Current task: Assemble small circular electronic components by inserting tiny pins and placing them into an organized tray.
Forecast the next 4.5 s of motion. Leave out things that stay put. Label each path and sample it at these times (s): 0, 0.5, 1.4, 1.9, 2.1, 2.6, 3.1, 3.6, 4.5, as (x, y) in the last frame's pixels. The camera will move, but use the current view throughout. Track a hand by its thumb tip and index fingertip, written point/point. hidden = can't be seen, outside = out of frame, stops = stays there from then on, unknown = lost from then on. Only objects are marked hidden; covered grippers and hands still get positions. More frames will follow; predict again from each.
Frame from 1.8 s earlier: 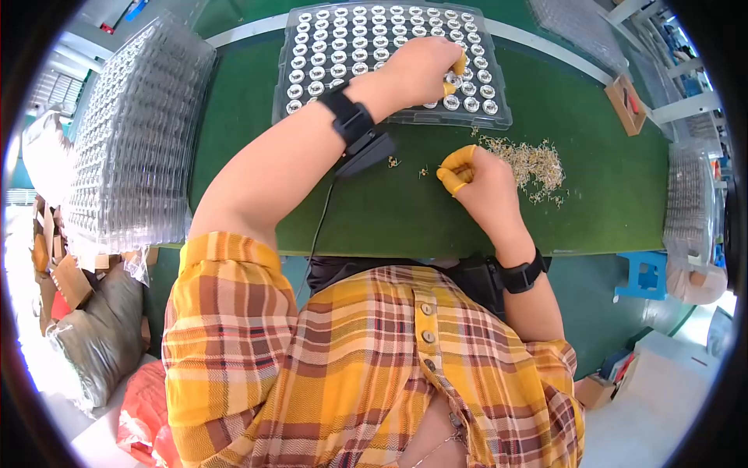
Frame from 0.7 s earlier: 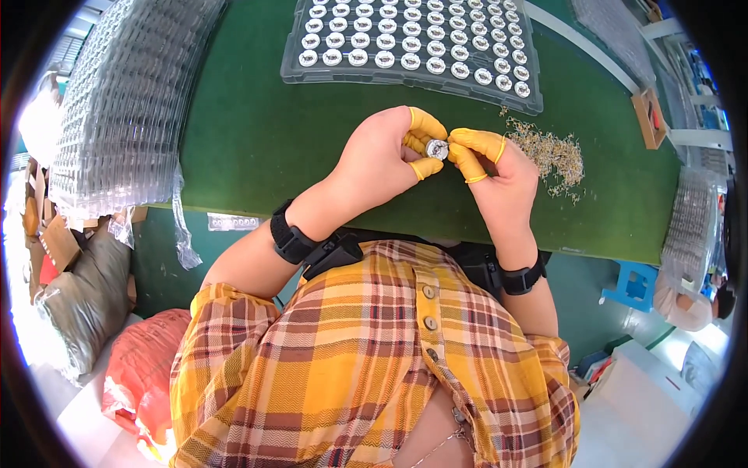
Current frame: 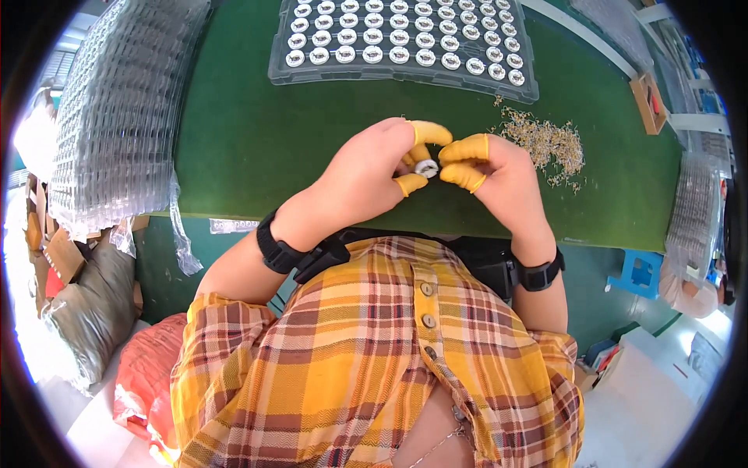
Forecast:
small round white component: (427, 168) (408, 139) (431, 138) (437, 141) (440, 142) (446, 138) (481, 50) (479, 49) (473, 48)
small round white component: (475, 67) (475, 67) (475, 67) (475, 67) (475, 67) (475, 67) (475, 67) (475, 68) (428, 131)
left hand: (420, 177)/(442, 140) (408, 153)/(414, 125) (432, 155)/(430, 121) (447, 161)/(436, 127) (438, 159)/(437, 123) (438, 153)/(445, 112) (439, 92)/(450, 65) (464, 66)/(478, 58) (427, 145)/(431, 111)
right hand: (449, 166)/(450, 150) (462, 141)/(466, 134) (453, 143)/(456, 127) (454, 146)/(457, 130) (454, 147)/(457, 134) (455, 144)/(460, 130) (487, 51)/(493, 49) (484, 121)/(485, 114) (456, 133)/(456, 117)

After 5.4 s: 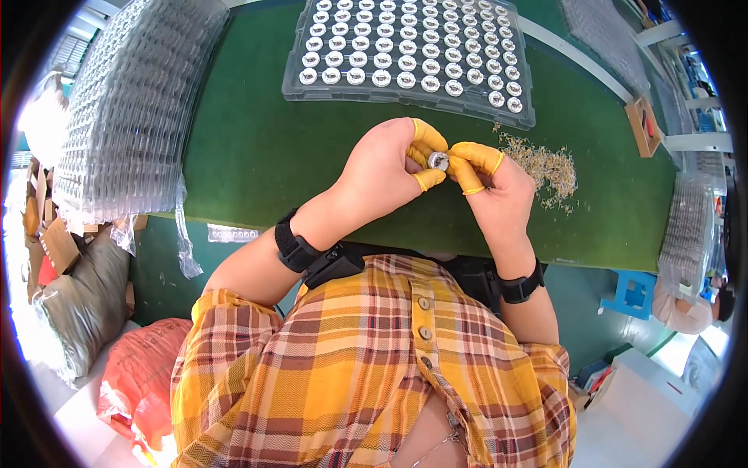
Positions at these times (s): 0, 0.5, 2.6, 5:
small round white component: (438, 161) (441, 161) (348, 87) (354, 101)
left hand: (435, 174)/(436, 147) (438, 173)/(440, 147) (350, 99)/(342, 77) (364, 111)/(361, 86)

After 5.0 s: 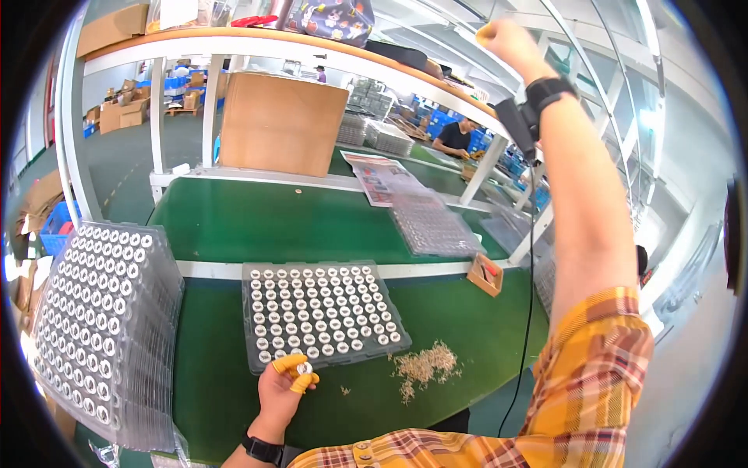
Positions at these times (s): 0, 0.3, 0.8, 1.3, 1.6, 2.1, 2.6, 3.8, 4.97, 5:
small round white component: (304, 369) (299, 364) (298, 366) (288, 358) (279, 360) (277, 360) (281, 361) (288, 368) (291, 359) (289, 362)
smartphone in a tan case: hidden hidden (471, 44) (533, 271) (514, 331) (506, 333) (507, 328) (541, 240) (507, 272) (505, 280)
left hand: (310, 374)/(302, 357) (304, 372)/(297, 356) (302, 373)/(296, 357) (293, 363)/(286, 348) (281, 364)/(275, 348) (278, 365)/(272, 348) (282, 366)/(276, 349) (292, 374)/(285, 357) (293, 366)/(285, 350) (294, 367)/(286, 351)
right hand: (493, 34)/(497, 26) (432, 71)/(437, 62) (491, 54)/(501, 53) (552, 279)/(557, 273) (512, 352)/(518, 345) (491, 339)/(509, 324) (493, 338)/(511, 320) (526, 243)/(537, 228) (499, 263)/(505, 249) (497, 279)/(503, 266)

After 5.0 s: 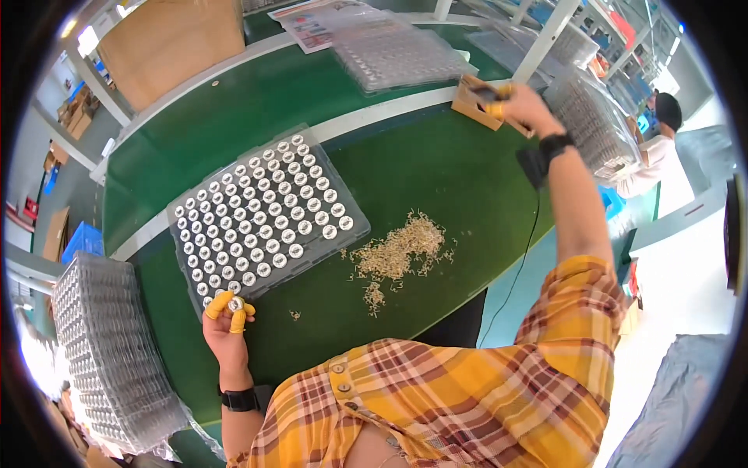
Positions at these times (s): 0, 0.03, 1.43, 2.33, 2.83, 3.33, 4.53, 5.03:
small round white component: (236, 304) (235, 308) (266, 350) (287, 344) (299, 340) (301, 342) (311, 247) (306, 254)
smartphone in a tan case: (500, 108) (500, 120) (504, 173) stops
left hand: (241, 312)/(227, 297) (241, 312)/(228, 297) (279, 349)/(264, 332) (301, 344)/(286, 325) (315, 340)/(298, 322) (322, 339)/(303, 326) (285, 286)/(281, 268) (287, 256)/(290, 243)
right hand: (488, 92)/(495, 72) (490, 115)/(497, 95) (313, 306)/(301, 301) (323, 314)/(315, 309) (321, 327)/(313, 317) (319, 331)/(313, 324) (321, 234)/(326, 225) (359, 273)/(356, 267)

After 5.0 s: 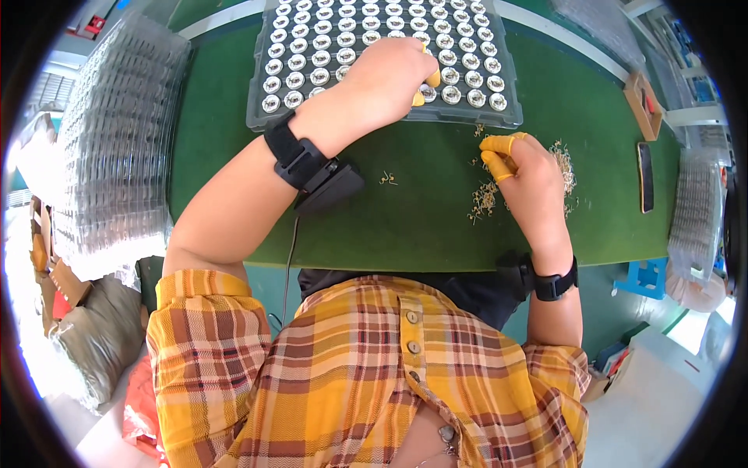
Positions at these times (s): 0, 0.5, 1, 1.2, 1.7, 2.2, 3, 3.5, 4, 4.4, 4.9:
small round white component: (427, 92) (407, 177) (417, 194) (417, 196) (418, 203) (401, 202) (423, 188) (422, 194) (422, 210) (421, 205) (436, 101)
left hand: (413, 89)/(428, 76) (404, 188)/(411, 161) (415, 207)/(417, 176) (416, 208)/(418, 178) (420, 212)/(426, 179) (401, 214)/(412, 182) (426, 200)/(426, 166) (433, 205)/(427, 173) (430, 212)/(430, 178) (417, 211)/(430, 175) (394, 128)/(403, 99)
right hand: (489, 156)/(491, 148) (476, 163)/(483, 158) (436, 191)/(439, 178) (437, 193)/(438, 181) (437, 198)/(439, 189) (488, 149)/(492, 141) (443, 187)/(447, 173) (445, 193)/(450, 182) (439, 206)/(441, 193) (437, 203)/(439, 186) (446, 103)/(453, 95)

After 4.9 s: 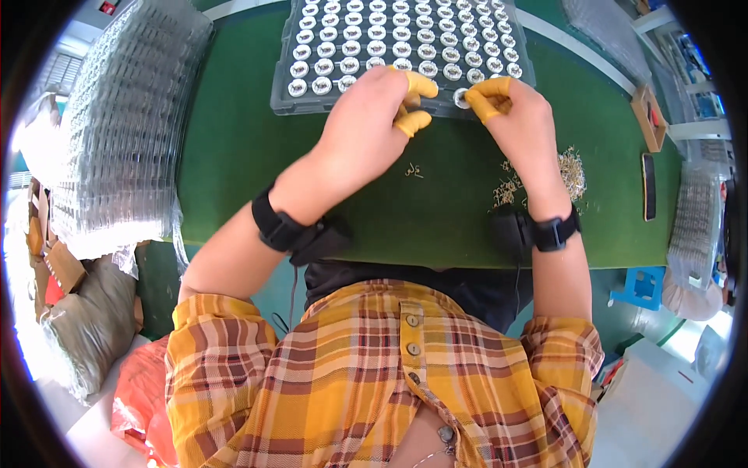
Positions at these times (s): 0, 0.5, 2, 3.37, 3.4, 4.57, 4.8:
small round white component: (452, 71) (449, 74) (436, 176) (394, 204) (389, 194) (424, 184) (437, 175)
left hand: (419, 122)/(431, 94) (435, 69)/(445, 60) (436, 189)/(435, 157) (397, 220)/(413, 190) (392, 212)/(402, 181) (427, 198)/(425, 165) (437, 194)/(431, 159)
right hand: (469, 102)/(475, 95) (468, 99)/(472, 94) (458, 176)/(462, 160) (443, 196)/(443, 183) (443, 183)/(443, 171) (449, 189)/(451, 175) (463, 189)/(467, 173)

